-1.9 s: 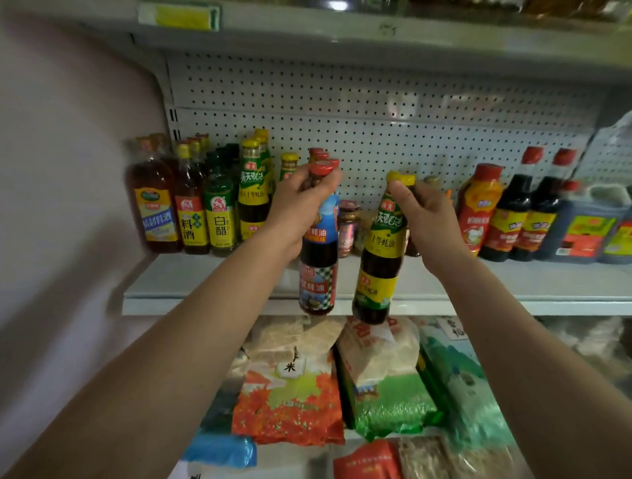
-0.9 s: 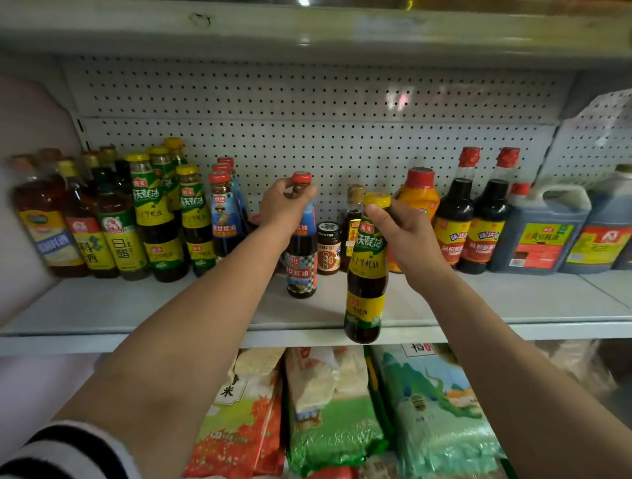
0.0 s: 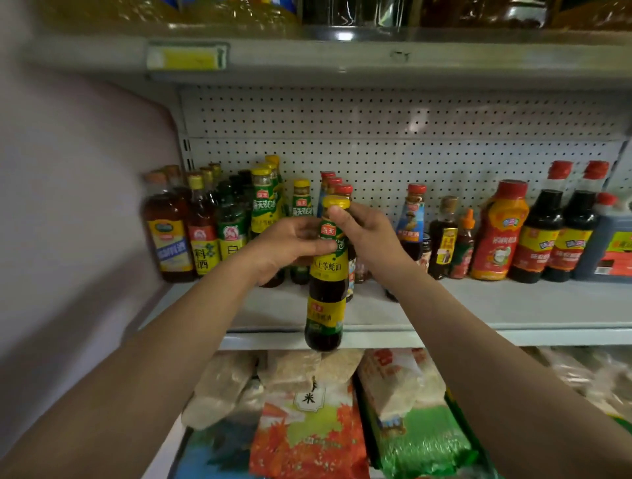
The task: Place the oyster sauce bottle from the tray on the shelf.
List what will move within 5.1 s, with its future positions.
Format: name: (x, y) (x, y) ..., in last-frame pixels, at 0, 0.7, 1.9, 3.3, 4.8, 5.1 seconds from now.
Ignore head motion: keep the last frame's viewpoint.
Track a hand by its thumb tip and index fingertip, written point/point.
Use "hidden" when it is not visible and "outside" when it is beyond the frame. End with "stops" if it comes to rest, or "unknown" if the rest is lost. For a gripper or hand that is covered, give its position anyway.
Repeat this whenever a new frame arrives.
oyster sauce bottle with yellow cap and green-yellow label: (329, 277) (300, 252) (300, 246) (299, 242) (299, 237) (299, 234)
left hand: (335, 246)/(336, 227) (309, 228)/(300, 209) (300, 221)/(295, 188) (300, 223)/(295, 181) (297, 224)/(295, 178) (297, 226)/(294, 175)
right hand: (333, 209)/(323, 215) (311, 246)/(312, 239) (293, 275)/(311, 263) (297, 271)/(310, 261) (300, 264)/(313, 257) (296, 269)/(311, 262)

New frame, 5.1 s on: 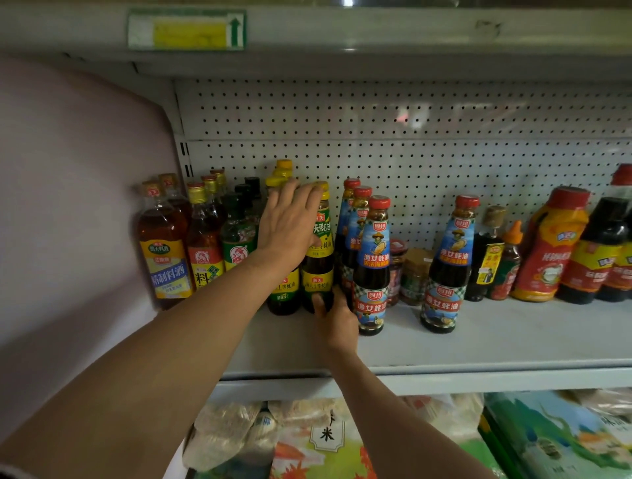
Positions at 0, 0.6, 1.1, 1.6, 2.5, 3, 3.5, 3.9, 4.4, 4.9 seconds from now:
oyster sauce bottle with red cap and blue label: (450, 267) (450, 267) (450, 267) (450, 267) (450, 261) (414, 274) (367, 287) (364, 286) (361, 279) (359, 273)
oyster sauce bottle with yellow cap and green-yellow label: (318, 252) (317, 275) stops
oyster sauce bottle with red cap and blue label: (372, 267) (369, 269) (365, 269) (361, 268) (361, 261) (358, 195) stops
left hand: (319, 245)/(315, 185) (381, 226)/(370, 170) (376, 232)/(372, 190) (372, 236)/(366, 192) (372, 232)/(360, 181) (410, 225)/(397, 164) (379, 248)/(377, 207) (375, 268)/(372, 207) (371, 262)/(366, 204) (368, 256)/(362, 200)
right hand: (317, 295)/(332, 284) (367, 309)/(378, 282) (363, 316)/(373, 288) (358, 311)/(371, 287) (441, 289)/(464, 280) (402, 322)/(419, 301) (366, 338)/(371, 310) (365, 335)/(370, 310) (362, 325)/(368, 303) (361, 318)/(366, 296)

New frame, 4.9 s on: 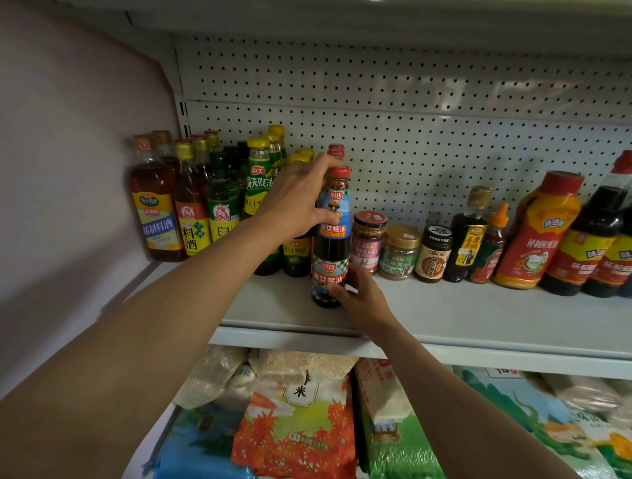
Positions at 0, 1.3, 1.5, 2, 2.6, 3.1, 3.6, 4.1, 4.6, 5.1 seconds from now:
left hand: (337, 222)/(336, 166) (336, 188)/(328, 175) (340, 195)/(332, 182) (342, 200)/(333, 186) (339, 186)/(321, 151) (339, 210)/(343, 165) (340, 206)/(343, 161) (342, 243)/(312, 211) (342, 242)/(314, 215) (344, 213)/(323, 167)

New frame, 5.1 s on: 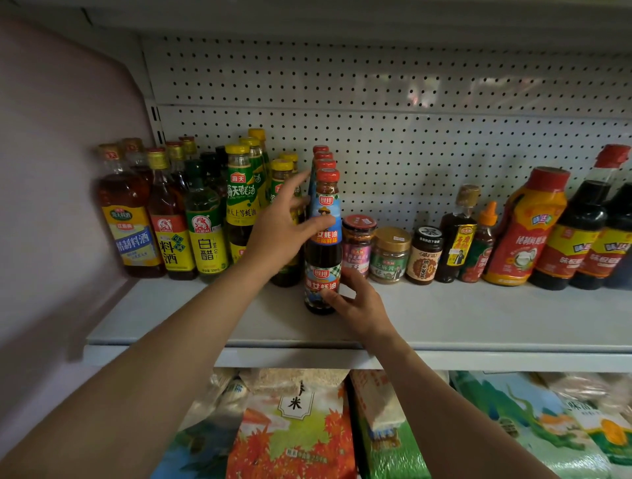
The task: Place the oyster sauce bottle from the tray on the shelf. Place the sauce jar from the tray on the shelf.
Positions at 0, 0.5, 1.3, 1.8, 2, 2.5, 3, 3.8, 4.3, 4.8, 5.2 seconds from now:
oyster sauce bottle with red cap and blue label: (323, 245) (324, 245) (324, 244) (322, 239) stops
left hand: (332, 220)/(308, 172) (329, 217)/(333, 164) (327, 219)/(331, 165) (326, 216)/(329, 164) (325, 214)/(328, 164) (326, 209)/(325, 160) (324, 207)/(323, 159) (340, 220)/(327, 153) (409, 377)/(389, 332) outside/(396, 463) outside
right hand: (322, 289)/(333, 267) (323, 287)/(334, 265) (323, 287)/(332, 265) (322, 281)/(332, 261) (322, 278)/(331, 260) (322, 271)/(334, 259) (322, 271)/(334, 260) (367, 293)/(388, 273) (461, 377)/(466, 330) outside/(483, 450) outside

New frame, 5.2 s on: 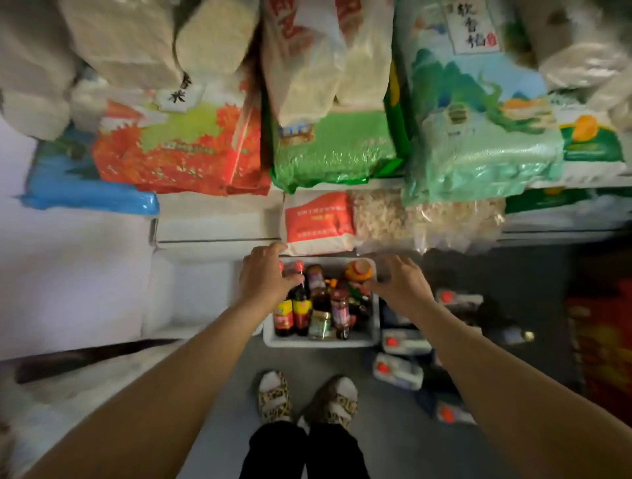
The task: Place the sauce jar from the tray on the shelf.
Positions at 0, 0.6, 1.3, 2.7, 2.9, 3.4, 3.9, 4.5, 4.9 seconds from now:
sauce jar with red lid and purple label: (316, 281) (316, 281) (318, 279) (305, 179) hidden hidden outside outside outside
sauce jar with red lid and purple label: (341, 309) (341, 309) (339, 304) (448, 212) (531, 56) hidden outside outside outside
left hand: (304, 274)/(287, 247) (317, 290)/(306, 282) (329, 284)/(307, 281) (335, 240)/(320, 193) (349, 98)/(298, 34) unknown
right hand: (364, 282)/(375, 260) (340, 309)/(349, 303) (329, 313)/(346, 301) (448, 219)/(412, 183) (559, 32)/(460, 36) unknown

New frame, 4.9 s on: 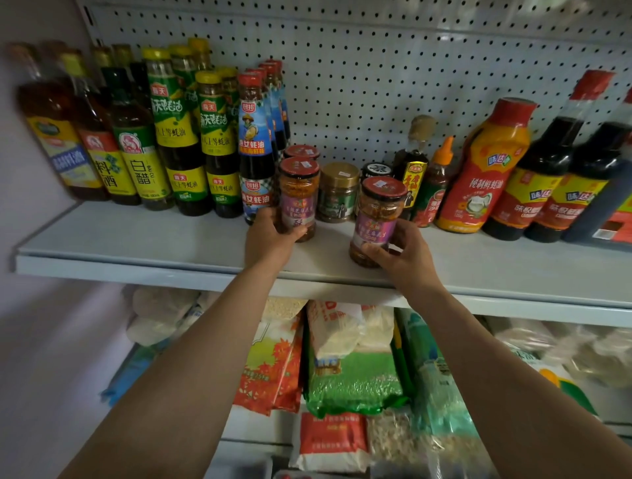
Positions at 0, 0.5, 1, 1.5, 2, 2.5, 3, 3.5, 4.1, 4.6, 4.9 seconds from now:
sauce jar with red lid and purple label: (298, 198) (298, 199) (303, 158) stops
sauce jar with red lid and purple label: (377, 221) (376, 220) (295, 228) (288, 224) (292, 217) (297, 202) (297, 194) stops
left hand: (306, 225)/(287, 213) (303, 224)/(288, 213) (286, 204)/(283, 172) (287, 222)/(284, 183) (290, 213)/(286, 178) (296, 197)/(291, 165) (295, 189)/(291, 160) (295, 186)/(287, 161) (294, 204)/(287, 151) (331, 330)/(327, 298) (363, 437)/(342, 391)
right hand: (363, 247)/(385, 223) (366, 243)/(381, 220) (293, 256)/(314, 233) (285, 249)/(306, 227) (291, 240)/(308, 220) (296, 221)/(313, 214) (295, 211)/(313, 211) (294, 209)/(313, 213) (315, 224)/(332, 223) (390, 331)/(405, 290) (416, 432)/(426, 383)

